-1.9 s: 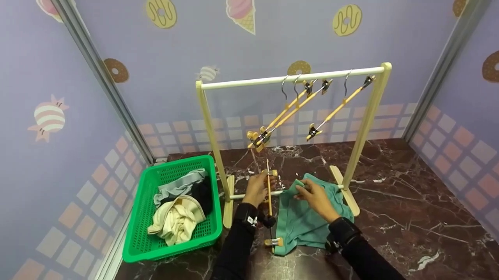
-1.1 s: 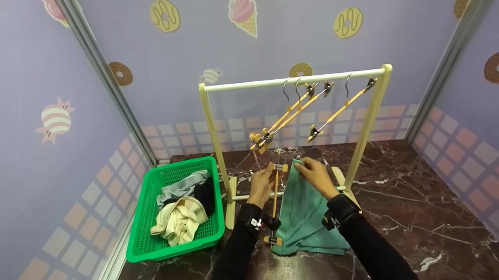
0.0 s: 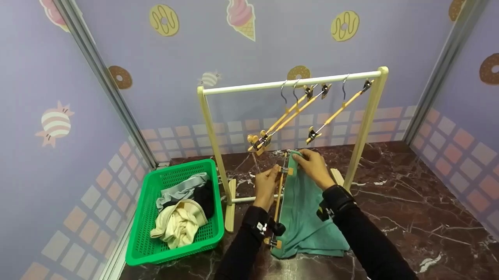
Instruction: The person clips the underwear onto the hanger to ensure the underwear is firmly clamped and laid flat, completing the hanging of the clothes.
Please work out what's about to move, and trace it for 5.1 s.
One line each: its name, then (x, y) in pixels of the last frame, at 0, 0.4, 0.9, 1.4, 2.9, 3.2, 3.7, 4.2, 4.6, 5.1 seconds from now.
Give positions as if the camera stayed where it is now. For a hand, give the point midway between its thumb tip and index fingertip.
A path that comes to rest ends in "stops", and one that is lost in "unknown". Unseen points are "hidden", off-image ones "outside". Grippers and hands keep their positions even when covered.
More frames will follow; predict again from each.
green underwear: (307, 215) (306, 215) (309, 213) (308, 213) (322, 189) (339, 175) (331, 157) (327, 159) (302, 158) (299, 160)
wooden clip hanger: (278, 202) (275, 204) (268, 211) (268, 213) (339, 170) (355, 148) (353, 123) (334, 118) (314, 116) (310, 114)
left hand: (278, 165) (272, 165) (258, 177) (236, 165) (223, 165) stops
right hand: (290, 153) (288, 157) (271, 201) (265, 223) (331, 177) (345, 156) (340, 134) (324, 128) (306, 127) (306, 124)

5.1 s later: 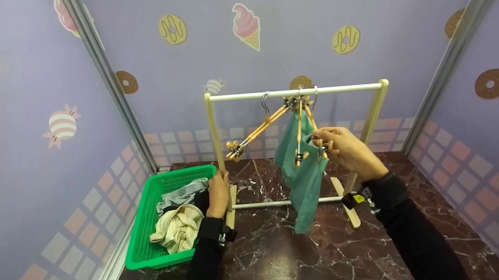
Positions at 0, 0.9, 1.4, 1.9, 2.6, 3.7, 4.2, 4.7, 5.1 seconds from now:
green underwear: (301, 167) (345, 158) stops
wooden clip hanger: (313, 123) (359, 123) stops
left hand: (225, 171) (225, 171) (225, 170) (222, 177) (262, 234) (195, 235) (169, 211) (167, 219) (159, 225)
right hand: (309, 133) (350, 129) (352, 133) (353, 171) (302, 234) (249, 249) (222, 240) (216, 236) (216, 237)

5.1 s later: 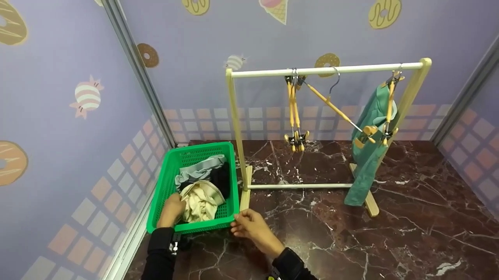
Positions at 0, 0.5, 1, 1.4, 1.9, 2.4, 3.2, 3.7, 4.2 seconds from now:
cream underwear: (201, 201) (206, 197) (215, 183) (232, 184) (255, 194) (296, 210) (298, 216) (316, 210) (315, 213)
left hand: (178, 198) (182, 182) (198, 163) (220, 160) (262, 169) (273, 187) (276, 209) (284, 220) (288, 234)
right hand: (232, 214) (232, 213) (235, 213) (261, 211) (307, 213) (327, 211) (308, 199) (327, 166) (333, 186)

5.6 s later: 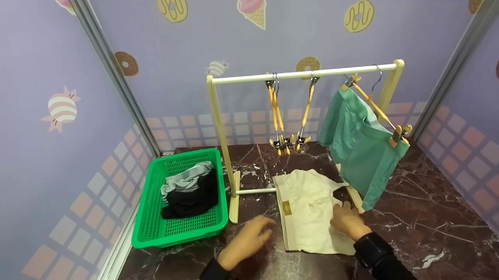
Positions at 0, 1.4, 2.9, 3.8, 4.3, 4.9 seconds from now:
wooden clip hanger: (307, 110) (310, 111) (309, 159) (273, 203) (272, 210) (273, 209)
left hand: (270, 223) (228, 154) (229, 155) (229, 155) (229, 155) (250, 192)

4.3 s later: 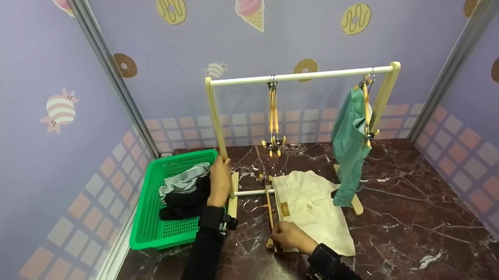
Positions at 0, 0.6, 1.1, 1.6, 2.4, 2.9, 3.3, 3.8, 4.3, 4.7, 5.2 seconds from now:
left hand: (227, 156) (248, 193) (269, 242) (271, 240) (273, 238) (269, 235) (270, 234) (272, 235) (270, 246) stops
right hand: (273, 235) (280, 237) (284, 246) (289, 239) (291, 234) (291, 234) (287, 234) (284, 239) (280, 222) (277, 192) (277, 178)

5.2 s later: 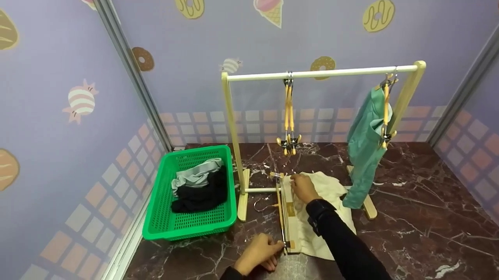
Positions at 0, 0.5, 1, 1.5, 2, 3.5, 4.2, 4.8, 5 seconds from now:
wooden clip hanger: (281, 211) (280, 211) (280, 211) (280, 210) (281, 209) (288, 199) stops
left hand: (279, 246) (279, 247) (278, 247) (274, 200) (268, 174) (283, 157) stops
right hand: (289, 177) (283, 172) (288, 174) (296, 172) (301, 180) (302, 155) stops

